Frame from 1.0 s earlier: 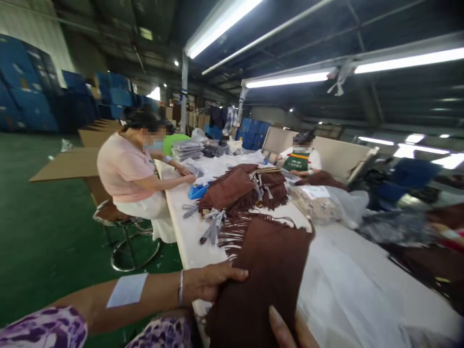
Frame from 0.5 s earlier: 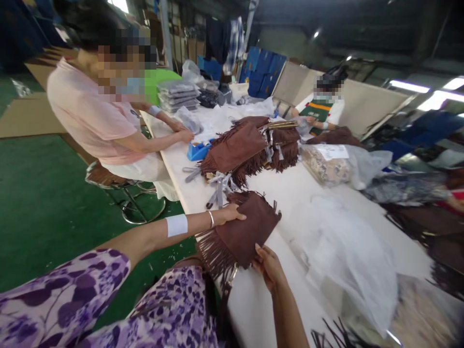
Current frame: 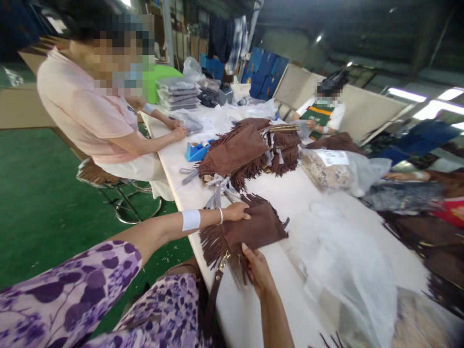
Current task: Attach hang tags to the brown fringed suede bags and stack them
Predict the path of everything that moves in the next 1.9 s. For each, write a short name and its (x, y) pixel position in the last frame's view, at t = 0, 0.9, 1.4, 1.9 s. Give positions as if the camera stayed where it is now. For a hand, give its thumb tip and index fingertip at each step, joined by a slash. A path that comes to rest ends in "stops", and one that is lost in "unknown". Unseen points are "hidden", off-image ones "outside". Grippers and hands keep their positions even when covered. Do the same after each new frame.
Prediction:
brown fringed suede bag: (251, 227) (253, 217) (248, 216) (248, 216)
left hand: (252, 215)/(251, 213) (246, 213)/(252, 203) (215, 244)/(230, 237) (226, 245)/(242, 236)
right hand: (245, 245)/(246, 256) (258, 241)/(259, 230) (259, 237)/(261, 228) (297, 306)/(296, 294)

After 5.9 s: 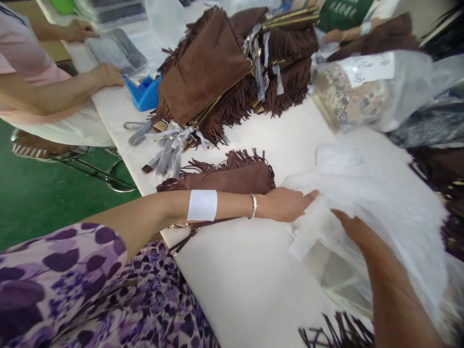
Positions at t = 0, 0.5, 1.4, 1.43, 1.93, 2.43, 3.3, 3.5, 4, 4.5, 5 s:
small clear plastic sleeve: hidden hidden (250, 294) (245, 295) (144, 284) (143, 262) (145, 267) (151, 267) (155, 268) (160, 264) (156, 268)
left hand: (305, 213)/(320, 192) (305, 211)/(321, 206) (245, 292)/(240, 287) (239, 291)/(234, 287) (133, 297)/(147, 287) (133, 263)/(137, 266) (136, 265)/(145, 269) (136, 278)/(147, 273) (149, 266)/(149, 271) (151, 278)/(149, 275) (139, 290)/(151, 273)
right hand: (338, 202)/(338, 208) (333, 224)/(328, 228) (261, 311)/(258, 304) (254, 309)/(252, 307) (162, 275)/(170, 289) (161, 252)/(169, 255) (153, 263)/(159, 266) (158, 260)/(164, 270) (167, 263)/(171, 273) (162, 268)/(175, 257) (171, 268)/(176, 275)

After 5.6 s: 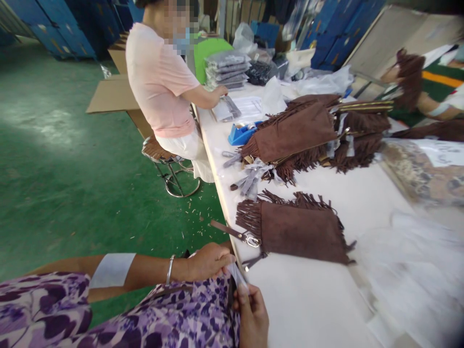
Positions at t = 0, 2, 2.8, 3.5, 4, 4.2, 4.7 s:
small clear plastic sleeve: (236, 274) hidden (254, 310) (244, 276) (233, 264) (230, 260) (226, 255)
left hand: (237, 257)/(226, 271) (266, 323)/(246, 316) (242, 315)/(243, 304) (241, 280)/(232, 281) (229, 263)/(225, 266) (226, 259)/(224, 263) (222, 252)/(220, 257)
right hand: (244, 286)/(239, 295) (274, 325)/(263, 324) (256, 309)/(252, 318) (242, 279)/(238, 283) (265, 277)/(255, 258) (261, 266)/(251, 257) (263, 264)/(252, 253)

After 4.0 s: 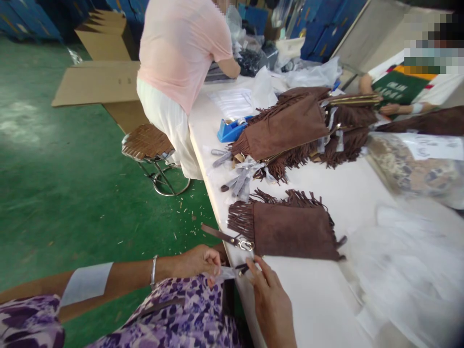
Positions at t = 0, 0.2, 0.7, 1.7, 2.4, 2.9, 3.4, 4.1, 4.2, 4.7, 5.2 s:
small clear plastic sleeve: (226, 274) (223, 269) (219, 263) (220, 265) (221, 267) (221, 267) (223, 266) (223, 265) (224, 265) (222, 263) (222, 260)
left hand: (222, 274)/(217, 275) (218, 270)/(217, 272) (214, 261)/(212, 265) (218, 263)/(214, 268) (219, 264)/(214, 270) (219, 263)/(215, 268) (220, 264)/(215, 268) (222, 264)/(217, 269) (223, 264)/(217, 269) (220, 261)/(216, 266) (218, 256)/(216, 262)
right hand: (259, 283)/(249, 263) (255, 270)/(245, 262) (258, 268)/(245, 258) (255, 269)/(246, 268) (254, 266)/(248, 272) (258, 269)/(247, 270) (258, 271)/(245, 270) (256, 271)/(247, 270) (257, 273)/(247, 270) (261, 271)/(252, 272) (252, 264)/(241, 255)

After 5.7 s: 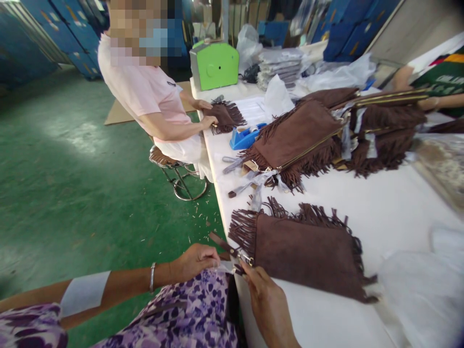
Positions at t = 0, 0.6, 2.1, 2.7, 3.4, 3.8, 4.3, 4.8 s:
brown fringed suede bag: (304, 254) (305, 255) (282, 259) (284, 262) stops
small clear plastic sleeve: (225, 267) (227, 269) hidden (219, 286) stops
right hand: (253, 278)/(241, 262) (252, 280)/(239, 265) (253, 295)/(251, 280) (235, 298)/(230, 293) (229, 287)/(226, 286) (229, 287)/(223, 290) (228, 288)/(223, 293) (231, 285)/(228, 288)

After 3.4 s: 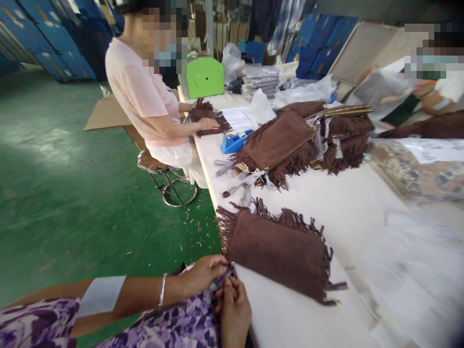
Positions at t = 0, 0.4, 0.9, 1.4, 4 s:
right hand: (230, 279)/(226, 280) (230, 279)/(224, 284) (229, 280)/(224, 287) (232, 277)/(229, 281) outside

